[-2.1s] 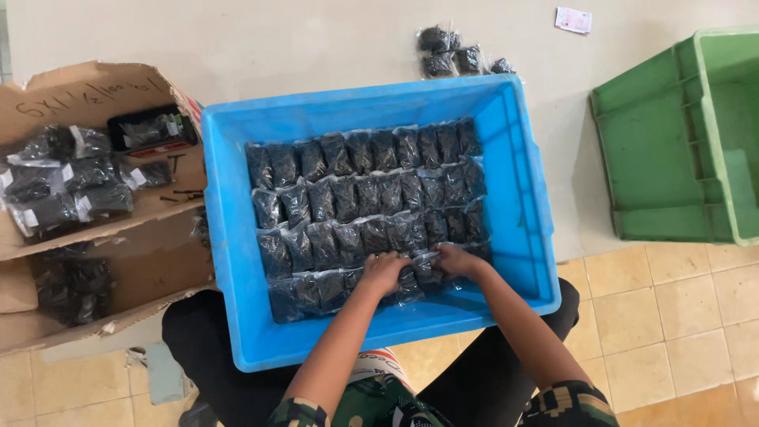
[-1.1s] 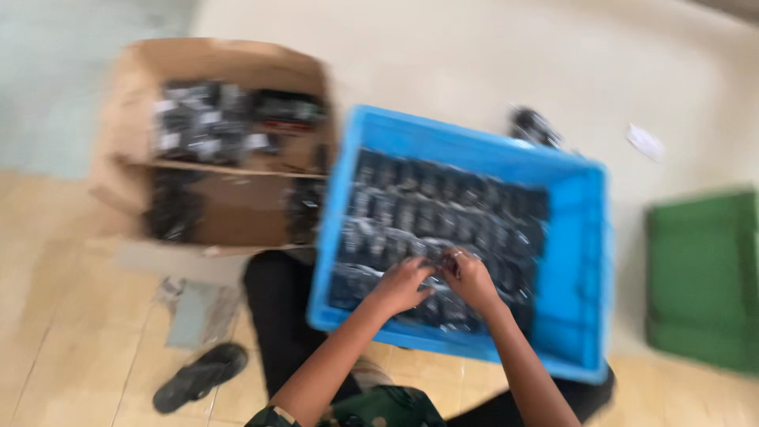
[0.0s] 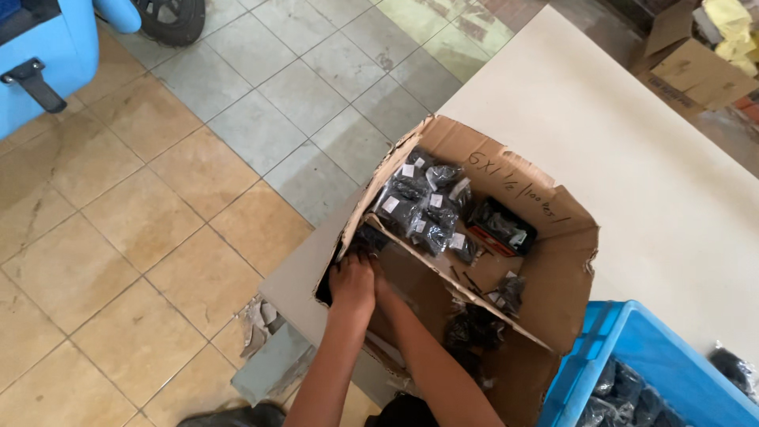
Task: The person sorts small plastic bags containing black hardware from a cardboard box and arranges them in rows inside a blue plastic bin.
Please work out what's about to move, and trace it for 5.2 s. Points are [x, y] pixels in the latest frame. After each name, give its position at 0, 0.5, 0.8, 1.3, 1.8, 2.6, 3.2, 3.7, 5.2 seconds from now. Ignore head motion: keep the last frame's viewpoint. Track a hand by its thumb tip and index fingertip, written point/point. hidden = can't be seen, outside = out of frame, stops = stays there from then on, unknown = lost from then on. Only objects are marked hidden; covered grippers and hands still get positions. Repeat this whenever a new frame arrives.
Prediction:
small plastic bag of black screws: hidden [384, 279] [519, 342] outside outside outside outside outside outside
left hand: [363, 272]/[362, 255] [377, 300]/[389, 259] [513, 366]/[504, 311] outside outside outside outside outside outside
right hand: [358, 283]/[360, 272] [375, 280]/[382, 274] [510, 364]/[521, 343] outside outside outside outside outside outside

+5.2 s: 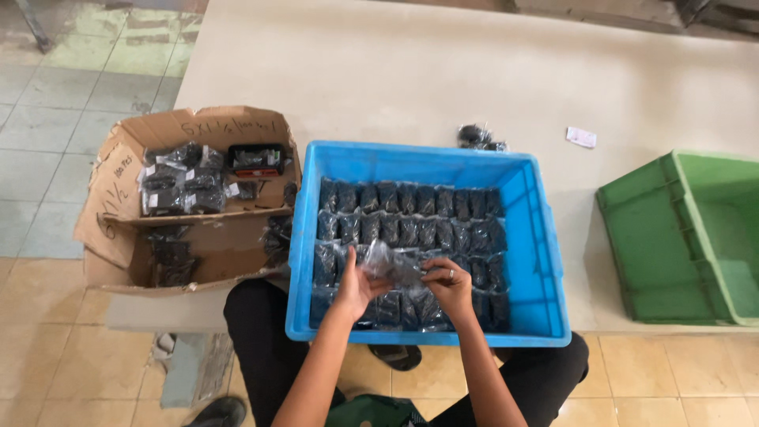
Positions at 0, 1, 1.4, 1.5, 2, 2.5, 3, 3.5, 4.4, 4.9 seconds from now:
small plastic bag of black screws: [395, 266] [409, 274] [407, 274] [410, 286] [410, 289] [411, 295] [409, 300] [409, 298] [438, 281] [494, 295]
left hand: [350, 244]/[384, 260] [388, 269]/[392, 266] [406, 277]/[402, 262] [415, 280]/[415, 268] [414, 290]/[415, 281] [402, 277]/[409, 268] [407, 281]/[412, 278] [405, 279]/[411, 282] [435, 252]/[439, 252] [484, 279]/[472, 280]
right hand: [420, 278]/[421, 277] [429, 266]/[425, 267] [418, 268]/[419, 270] [412, 276]/[414, 276] [412, 275]/[415, 277] [419, 281]/[417, 276] [416, 288]/[413, 279] [424, 289]/[419, 285] [446, 262]/[443, 263] [498, 275]/[496, 272]

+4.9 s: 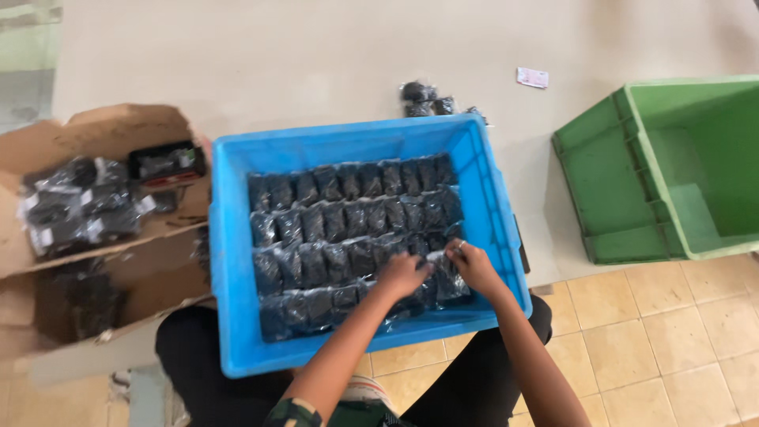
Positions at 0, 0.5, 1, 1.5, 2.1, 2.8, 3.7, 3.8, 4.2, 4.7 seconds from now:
small plastic bag of black screws: [445, 275] [441, 287] [431, 289] [431, 287] [424, 288] hidden hidden hidden hidden hidden
small plastic bag of black screws: hidden hidden hidden hidden hidden hidden [130, 283] [154, 271] [262, 270] [340, 282]
left hand: [431, 263]/[421, 263] [415, 285]/[417, 284] [407, 285]/[417, 282] [420, 290]/[418, 285] [415, 296]/[412, 279] [85, 292]/[90, 285] [70, 299]/[62, 283] [68, 293]/[64, 275] [227, 271]/[236, 266] [328, 273]/[326, 280]
right hand: [447, 253]/[445, 249] [436, 264]/[434, 263] [429, 271]/[427, 272] [438, 285]/[436, 276] [440, 279]/[442, 276] [109, 286]/[113, 276] [142, 297]/[136, 269] [165, 285]/[161, 259] [273, 280]/[285, 262] [350, 286]/[355, 257]

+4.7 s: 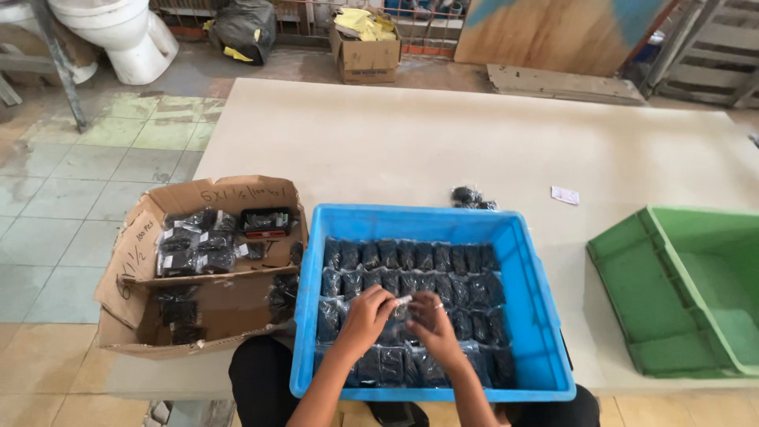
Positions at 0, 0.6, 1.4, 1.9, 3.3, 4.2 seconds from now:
small plastic bag of black screws: [403, 314] [408, 323] [405, 320] [394, 315] [412, 310] [404, 334]
left hand: [398, 300]/[394, 308] [404, 313]/[398, 320] [406, 320]/[403, 310] [381, 299]/[389, 307] [407, 309]/[414, 309] [398, 315]/[398, 314]
right hand: [409, 323]/[415, 299] [421, 312]/[417, 311] [408, 311]/[411, 313] [412, 328]/[410, 325] [402, 323]/[414, 297] [415, 324]/[410, 329]

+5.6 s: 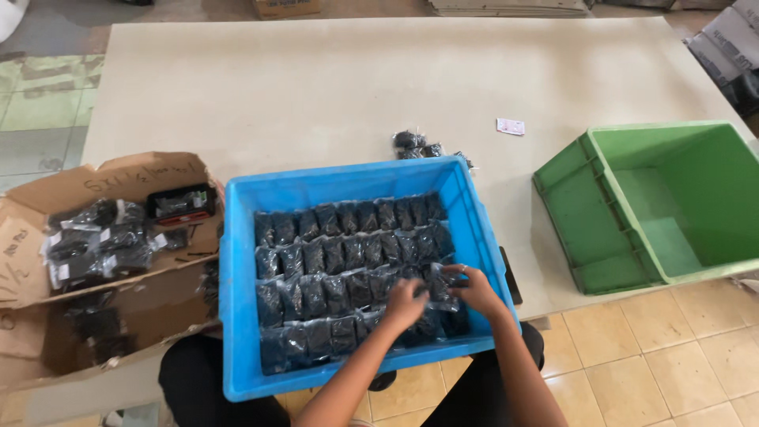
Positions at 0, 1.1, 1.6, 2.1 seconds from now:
small plastic bag of black screws: [444, 286] [438, 309] hidden hidden
left hand: [428, 291]/[423, 284] [423, 326]/[426, 298] [314, 293]/[315, 275] [86, 321]/[88, 313]
right hand: [447, 295]/[441, 268] [439, 294]/[435, 292] [325, 286]/[323, 274] [131, 326]/[134, 320]

